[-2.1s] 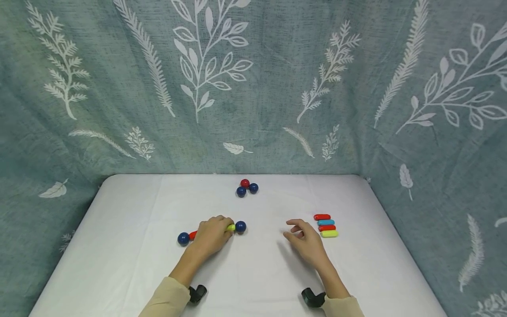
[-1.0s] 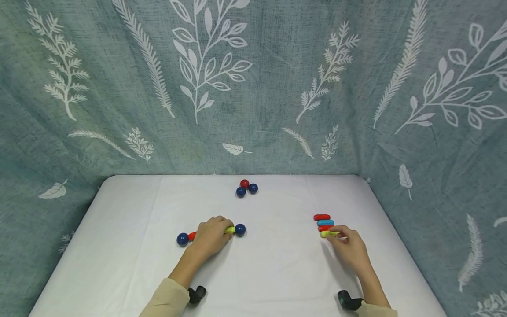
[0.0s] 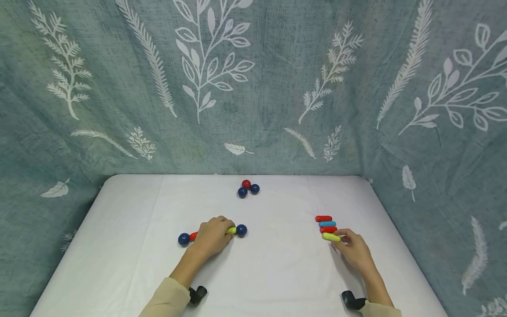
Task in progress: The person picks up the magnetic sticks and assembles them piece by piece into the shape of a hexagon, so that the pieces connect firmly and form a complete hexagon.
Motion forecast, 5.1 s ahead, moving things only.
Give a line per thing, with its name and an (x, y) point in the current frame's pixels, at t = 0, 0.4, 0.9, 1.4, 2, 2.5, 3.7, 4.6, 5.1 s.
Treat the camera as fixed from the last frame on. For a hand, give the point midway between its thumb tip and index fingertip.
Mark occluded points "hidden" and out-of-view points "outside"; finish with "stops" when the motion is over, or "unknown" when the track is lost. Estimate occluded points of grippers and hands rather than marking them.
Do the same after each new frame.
chain of magnetic balls and sticks: (212, 234) (212, 233) (211, 234) (211, 233) (211, 232) (210, 232) (192, 230) stops
yellow-green magnetic stick: (331, 237) (331, 237) (316, 238) (288, 233) (267, 229) (258, 229) (236, 225) stops
right hand: (337, 235) (336, 237) (322, 237) (295, 232) (274, 227) (265, 226) (245, 222) (249, 215) (262, 187)

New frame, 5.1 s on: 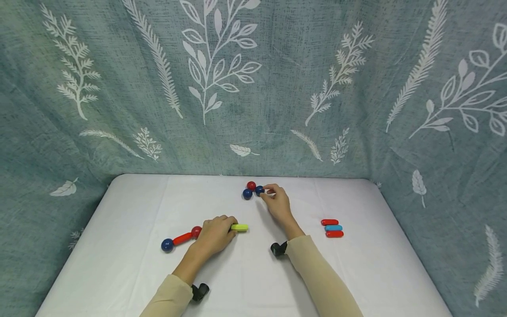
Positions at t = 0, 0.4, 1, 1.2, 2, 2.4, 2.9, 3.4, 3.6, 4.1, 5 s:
dark blue magnetic ball: (260, 190) (260, 190) (260, 190) (261, 191) (261, 214) (256, 226) (253, 227) stops
right hand: (268, 189) (266, 188) (266, 189) (267, 189) (266, 213) (261, 224) (258, 225) (257, 226) (257, 227) (257, 227) (278, 231)

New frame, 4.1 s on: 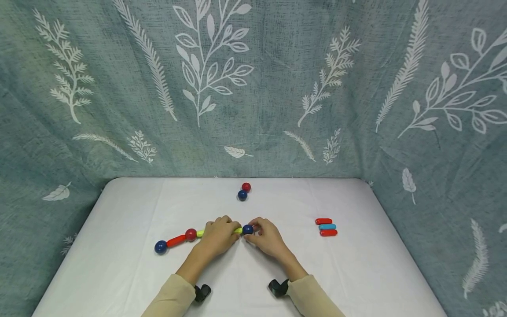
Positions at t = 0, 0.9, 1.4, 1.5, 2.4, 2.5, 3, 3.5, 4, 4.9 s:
red magnetic stick: (329, 232) (329, 232) (329, 232) (329, 232) (329, 232) (328, 233) (329, 234) (325, 236) (302, 237) (271, 232)
right hand: (253, 228) (273, 231) (299, 235) (305, 235) (335, 228) (336, 229) (335, 233) (331, 234) (308, 235) (278, 230)

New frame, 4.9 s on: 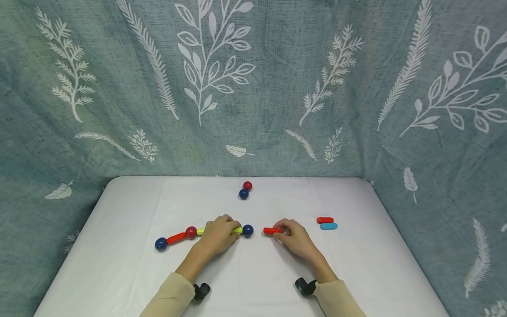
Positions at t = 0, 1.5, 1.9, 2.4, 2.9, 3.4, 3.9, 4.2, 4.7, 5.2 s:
chain of magnetic balls and sticks: (191, 232) (183, 234) stops
red magnetic stick: (273, 231) (253, 229) stops
right hand: (279, 229) (261, 226) (261, 225) (266, 226) (279, 227) (290, 225) (283, 211) (269, 199) (251, 190) (249, 192)

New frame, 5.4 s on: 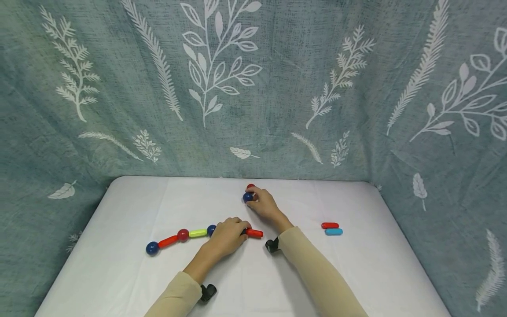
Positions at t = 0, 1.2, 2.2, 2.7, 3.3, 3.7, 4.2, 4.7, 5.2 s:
dark blue magnetic ball: (248, 197) (271, 221) (270, 235) (269, 236) stops
right hand: (253, 195) (275, 219) (274, 232) (272, 232) (272, 230) (280, 219) (308, 226) (336, 228) (343, 228)

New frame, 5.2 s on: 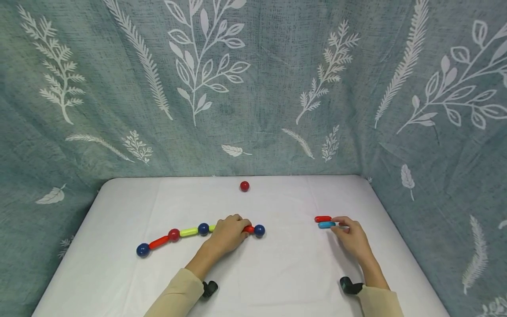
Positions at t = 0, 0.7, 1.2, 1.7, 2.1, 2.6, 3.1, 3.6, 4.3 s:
yellow-green magnetic stick: (212, 228) (213, 228) (212, 228) (212, 228) (212, 228) (212, 228) (212, 228) (223, 227) (216, 226)
light blue magnetic stick: (326, 225) (327, 225) (327, 227) (320, 228) (300, 230) (282, 232) (273, 232) (273, 231) (271, 226)
left hand: (256, 228) (256, 227) (256, 227) (255, 227) (256, 227) (256, 227) (255, 227) (238, 221) (171, 239)
right hand: (335, 221) (334, 222) (333, 225) (327, 227) (308, 228) (290, 230) (281, 230) (281, 229) (278, 223)

